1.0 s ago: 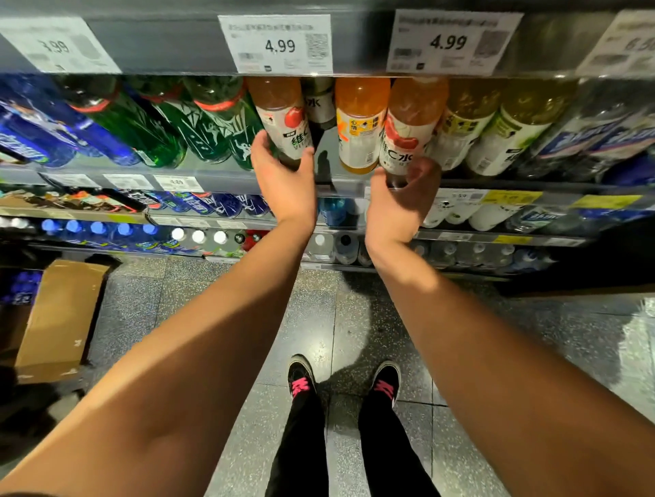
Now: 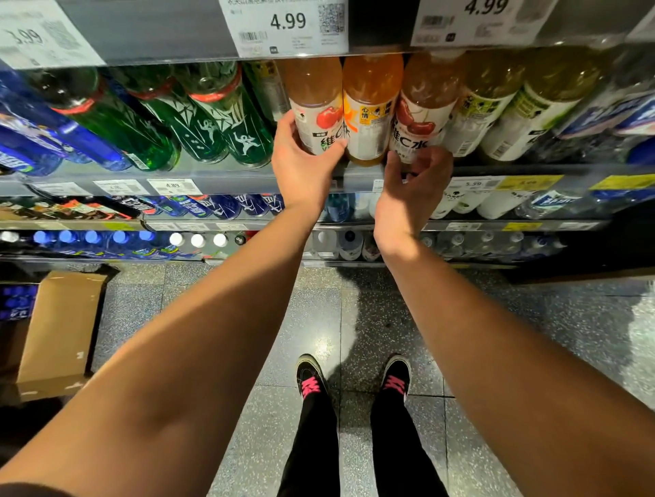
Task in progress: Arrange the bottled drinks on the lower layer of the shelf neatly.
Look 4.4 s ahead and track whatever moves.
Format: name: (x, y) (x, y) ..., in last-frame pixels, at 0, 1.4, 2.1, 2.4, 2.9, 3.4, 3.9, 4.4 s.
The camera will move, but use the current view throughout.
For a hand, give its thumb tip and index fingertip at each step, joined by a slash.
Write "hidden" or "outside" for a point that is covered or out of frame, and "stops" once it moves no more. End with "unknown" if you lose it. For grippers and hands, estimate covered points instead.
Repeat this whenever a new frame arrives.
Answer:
peach drink bottle with white label: (317, 108) (342, 122) stops
peach drink bottle with white label: (425, 111) (427, 126) stops
green bottle with red ring: (231, 114) (234, 110) (265, 113) (266, 114) (266, 114) (266, 114) (273, 117) (257, 114)
green bottle with red ring: (178, 116) (163, 109) (186, 117) (153, 118) stops
green bottle with red ring: (113, 121) (113, 121) (113, 121) (113, 121) (117, 115) (144, 114) stops
left hand: (345, 141)/(305, 121) (207, 128)/(182, 123) (226, 156)/(208, 123) (143, 166)/(128, 153) (104, 141)/(60, 129) (116, 144)/(104, 136) (169, 149)/(143, 123) (167, 144)/(134, 118)
right hand: (395, 153)/(418, 156) (220, 138)/(265, 118) (246, 146)/(295, 125) (202, 169)/(228, 150) (111, 146)/(157, 118) (140, 140)/(168, 126) (245, 153)/(298, 129) (219, 134)/(273, 115)

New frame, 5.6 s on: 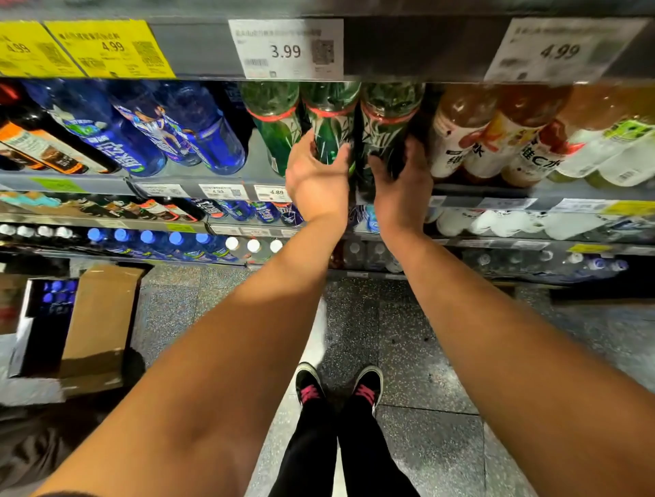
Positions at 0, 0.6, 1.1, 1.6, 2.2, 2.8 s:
green bottle with red ring: (387, 128) (392, 133) (403, 138) stops
green bottle with red ring: (276, 125) (281, 130) (292, 132) stops
blue drink bottle: (207, 128) (207, 128) (207, 128) (211, 125) (221, 132) (222, 127)
left hand: (343, 141)/(308, 132) (322, 153)/(296, 145) (177, 153)/(135, 143) (169, 150)/(157, 132) (158, 159)/(141, 147) (143, 150)/(111, 149)
right hand: (373, 153)/(405, 137) (375, 165)/(408, 144) (211, 174)/(244, 151) (201, 152)/(238, 124) (205, 157)/(249, 132) (206, 157)/(251, 132)

